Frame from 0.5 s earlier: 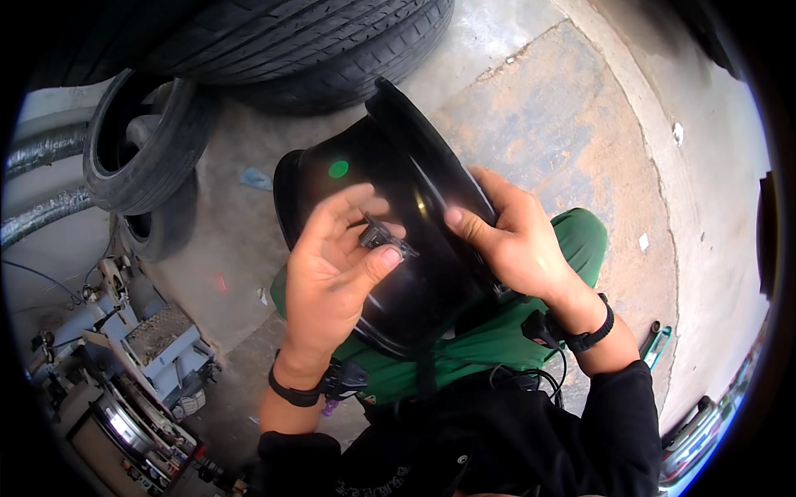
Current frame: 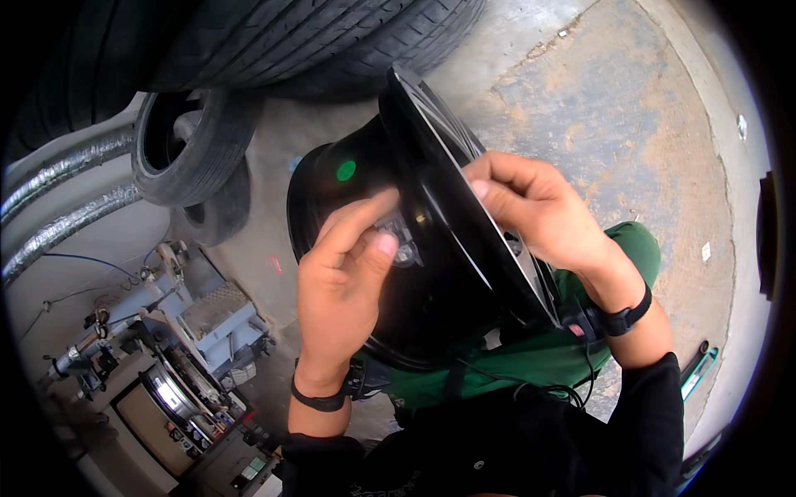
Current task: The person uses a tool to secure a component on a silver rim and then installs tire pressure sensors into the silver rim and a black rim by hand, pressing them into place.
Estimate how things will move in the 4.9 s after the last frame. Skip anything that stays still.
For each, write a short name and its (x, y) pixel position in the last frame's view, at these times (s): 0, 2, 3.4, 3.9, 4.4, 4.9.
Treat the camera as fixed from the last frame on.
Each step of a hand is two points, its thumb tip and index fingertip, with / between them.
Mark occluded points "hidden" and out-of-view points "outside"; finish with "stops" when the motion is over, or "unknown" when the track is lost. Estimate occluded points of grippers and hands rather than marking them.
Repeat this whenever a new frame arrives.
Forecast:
black alloy wheel rim with silver spokes: (417, 230) (445, 203) (445, 204) (444, 199) (441, 205) (409, 219)
small black tire pressure sensor: (398, 241) (388, 226) (387, 224) (387, 223) (382, 218) (361, 252)
left hand: (398, 241)/(386, 192) (384, 237)/(375, 198) (388, 236)/(378, 199) (389, 236)/(376, 201) (388, 232)/(365, 183) (366, 249)/(350, 213)
right hand: (476, 175)/(459, 196) (448, 197)/(451, 218) (448, 196)/(457, 220) (445, 197)/(454, 220) (446, 190)/(449, 216) (449, 182)/(449, 209)

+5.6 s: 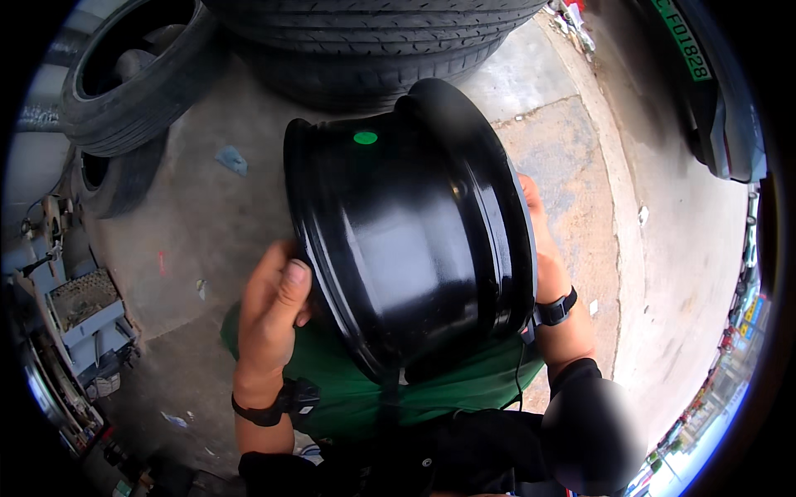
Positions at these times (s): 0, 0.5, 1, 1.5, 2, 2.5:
black alloy wheel rim with silver spokes: (410, 230) (431, 227) (428, 220) (423, 220) (406, 221) (408, 218)
small black tire pressure sensor: (313, 262) (267, 269) (263, 279) hidden hidden hidden
left hand: (292, 256)/(316, 251) (219, 236)/(277, 218) (216, 255)/(283, 215) (216, 271)/(274, 223) (273, 289)/(280, 208) (390, 217)/(387, 154)
right hand: (479, 196)/(465, 178) (496, 189)/(481, 174) (486, 188)/(471, 173) (479, 185)/(464, 169) (462, 167)/(446, 150) (453, 153)/(429, 154)

